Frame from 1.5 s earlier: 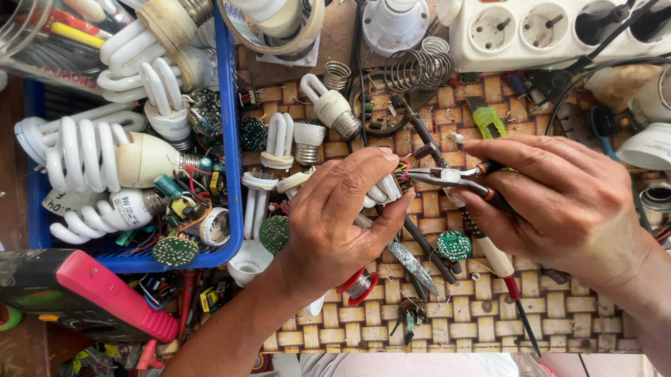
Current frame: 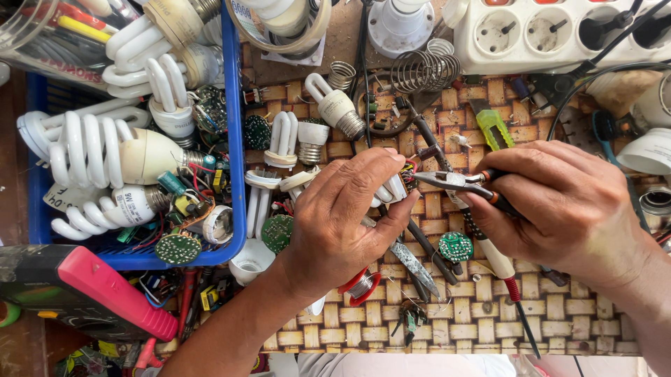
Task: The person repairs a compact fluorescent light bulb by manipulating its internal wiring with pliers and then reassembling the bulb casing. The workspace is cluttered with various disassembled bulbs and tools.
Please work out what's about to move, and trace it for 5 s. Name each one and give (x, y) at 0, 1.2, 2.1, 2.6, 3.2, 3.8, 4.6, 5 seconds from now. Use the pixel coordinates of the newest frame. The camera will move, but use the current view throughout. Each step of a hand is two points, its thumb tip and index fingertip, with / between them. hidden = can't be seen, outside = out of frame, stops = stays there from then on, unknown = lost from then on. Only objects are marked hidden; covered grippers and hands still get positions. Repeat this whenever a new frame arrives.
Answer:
opened white spiral fluorescent bulb with exposed circuit: (390, 187) (391, 187) (402, 187) (404, 190) (399, 186) (391, 182) (382, 181) (381, 180)
needle-nose pliers with black and orange handles: (467, 184) (467, 196) (474, 202) (474, 203) (475, 200) (466, 192) (456, 187) (458, 188)
left hand: (415, 189)/(398, 161) (412, 189)/(404, 164) (415, 191)/(411, 167) (419, 194)/(416, 170) (417, 193)/(410, 166) (413, 188)/(400, 161) (399, 184)/(386, 156) (401, 186)/(385, 158)
right hand: (469, 195)/(498, 196) (471, 212)/(504, 212) (473, 218)/(516, 221) (473, 221)/(515, 226) (477, 222)/(517, 221) (461, 209)/(514, 208) (458, 199)/(501, 209) (460, 198)/(501, 212)

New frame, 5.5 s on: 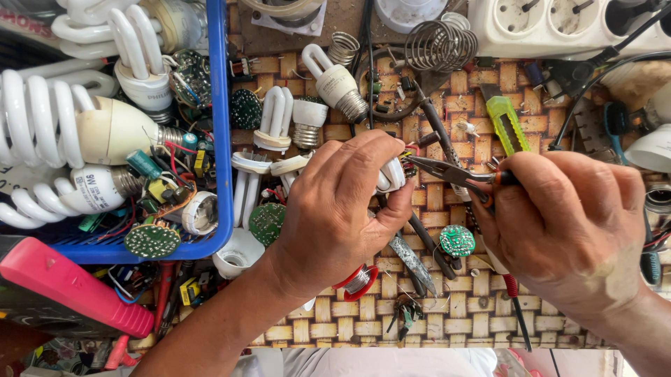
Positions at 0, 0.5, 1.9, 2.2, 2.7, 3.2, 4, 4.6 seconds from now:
right hand: (480, 180)/(514, 204) (473, 183)/(512, 203) (469, 187)/(498, 191) (468, 187)/(503, 187) (458, 190)/(502, 193) (461, 187)/(502, 189) stops

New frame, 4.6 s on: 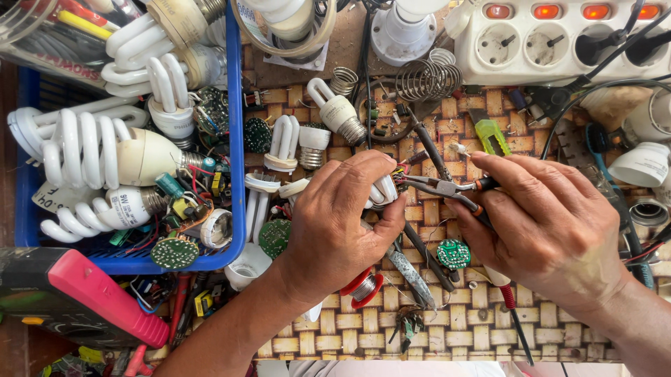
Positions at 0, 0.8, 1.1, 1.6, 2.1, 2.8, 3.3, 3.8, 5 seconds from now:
right hand: (451, 203)/(488, 205) (450, 208)/(494, 215) (451, 210)/(496, 221) (455, 212)/(495, 221) (450, 210)/(493, 217) (450, 210)/(493, 214) (453, 210)/(494, 212) (450, 215)/(499, 221) (456, 214)/(494, 223)

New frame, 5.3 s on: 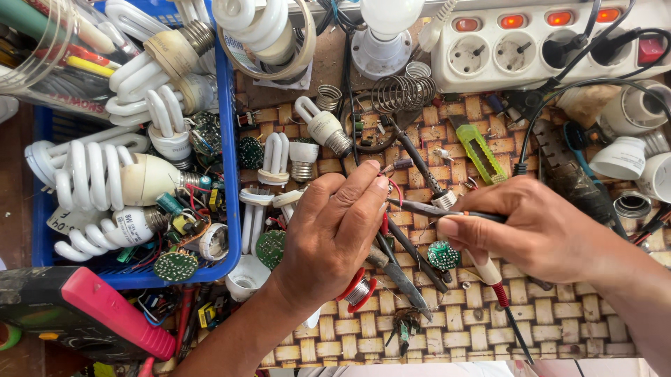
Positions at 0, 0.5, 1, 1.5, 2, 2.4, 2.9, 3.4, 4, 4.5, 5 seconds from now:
needle-nose pliers with black and orange handles: (442, 214) (447, 209) (441, 192) (440, 188) (443, 200) (444, 205) (448, 199) (445, 203) (450, 209) (449, 202) (445, 209)
left hand: (389, 195)/(383, 182) (385, 195)/(378, 180) (391, 202)/(370, 172) (394, 205)/(382, 179) (395, 205)/(385, 179) (393, 206)/(380, 180) (395, 205)/(380, 178) (394, 204)/(377, 182) (393, 210)/(380, 185) (393, 205)/(383, 186) (386, 203)/(375, 181)
right hand: (441, 227)/(468, 250) (459, 216)/(498, 259) (439, 201)/(458, 197) (439, 199)/(459, 197) (444, 211)/(475, 213) (445, 219)/(479, 225) (449, 213)/(487, 219) (440, 217)/(487, 219) (451, 220)/(485, 217) (450, 216)/(490, 216) (440, 219)/(491, 224)

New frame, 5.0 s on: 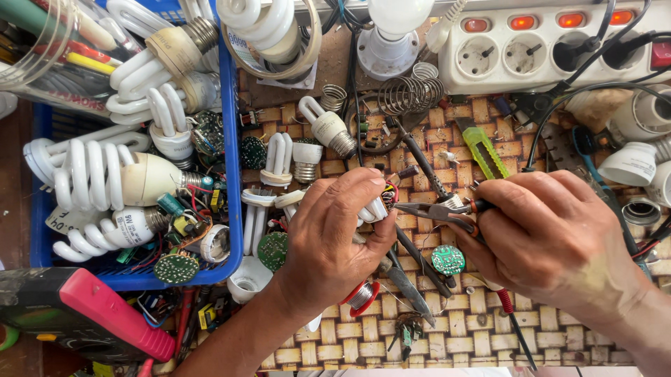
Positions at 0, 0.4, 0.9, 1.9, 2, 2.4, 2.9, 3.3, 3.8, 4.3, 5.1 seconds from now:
opened white spiral fluorescent bulb with exposed circuit: (374, 207) (382, 209) (382, 210) (385, 214) (386, 214) (377, 205) (381, 207) (382, 208) (382, 207) (384, 207) (389, 207)
needle-nose pliers with black and orange handles: (451, 215) (447, 216) (451, 207) (447, 198) (448, 190) (449, 199) (443, 203) (444, 207) (444, 205) (442, 207) (453, 216)
left hand: (391, 208)/(380, 185) (390, 204)/(386, 185) (398, 210)/(391, 188) (397, 212)/(394, 191) (403, 213)/(394, 192) (391, 203)/(384, 183) (394, 204)/(387, 187) (396, 205)/(389, 186) (394, 203)/(389, 186) (393, 202)/(391, 185) (397, 205)/(395, 189)
right hand: (445, 225)/(498, 231) (445, 227)/(489, 230) (460, 217)/(496, 220) (448, 214)/(482, 217) (449, 209)/(479, 212) (454, 204)/(479, 200) (447, 211)/(475, 209) (448, 218)/(481, 218) (446, 216)/(479, 218) (447, 221)/(482, 225) (447, 228)/(459, 245)

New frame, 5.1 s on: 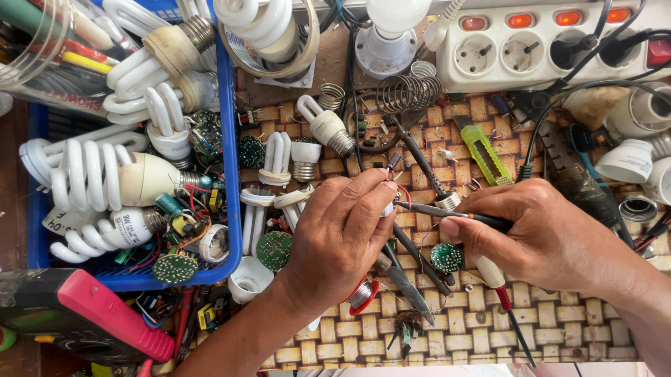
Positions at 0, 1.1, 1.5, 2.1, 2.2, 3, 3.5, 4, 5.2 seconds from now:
opened white spiral fluorescent bulb with exposed circuit: (387, 206) (387, 201) (370, 201) (374, 195) (382, 201) (400, 220) (394, 220) (391, 217) (312, 245)
needle-nose pliers with black and orange handles: (451, 215) (444, 220) (490, 160) (470, 140) stops
left hand: (395, 204)/(393, 188) (399, 208)/(395, 196) (400, 214)/(377, 179) (382, 207)/(383, 171) (391, 214)/(393, 177) (416, 246)/(423, 199) (421, 248)/(423, 197) (413, 239)/(411, 194) (349, 259)/(322, 217)
right hand: (445, 227)/(457, 243) (457, 221)/(502, 256) (483, 195)/(493, 210) (484, 164)/(510, 147) (455, 214)/(463, 195) (433, 235)/(440, 234) (426, 234)/(431, 214) (423, 223)/(430, 210) (304, 348)/(316, 297)

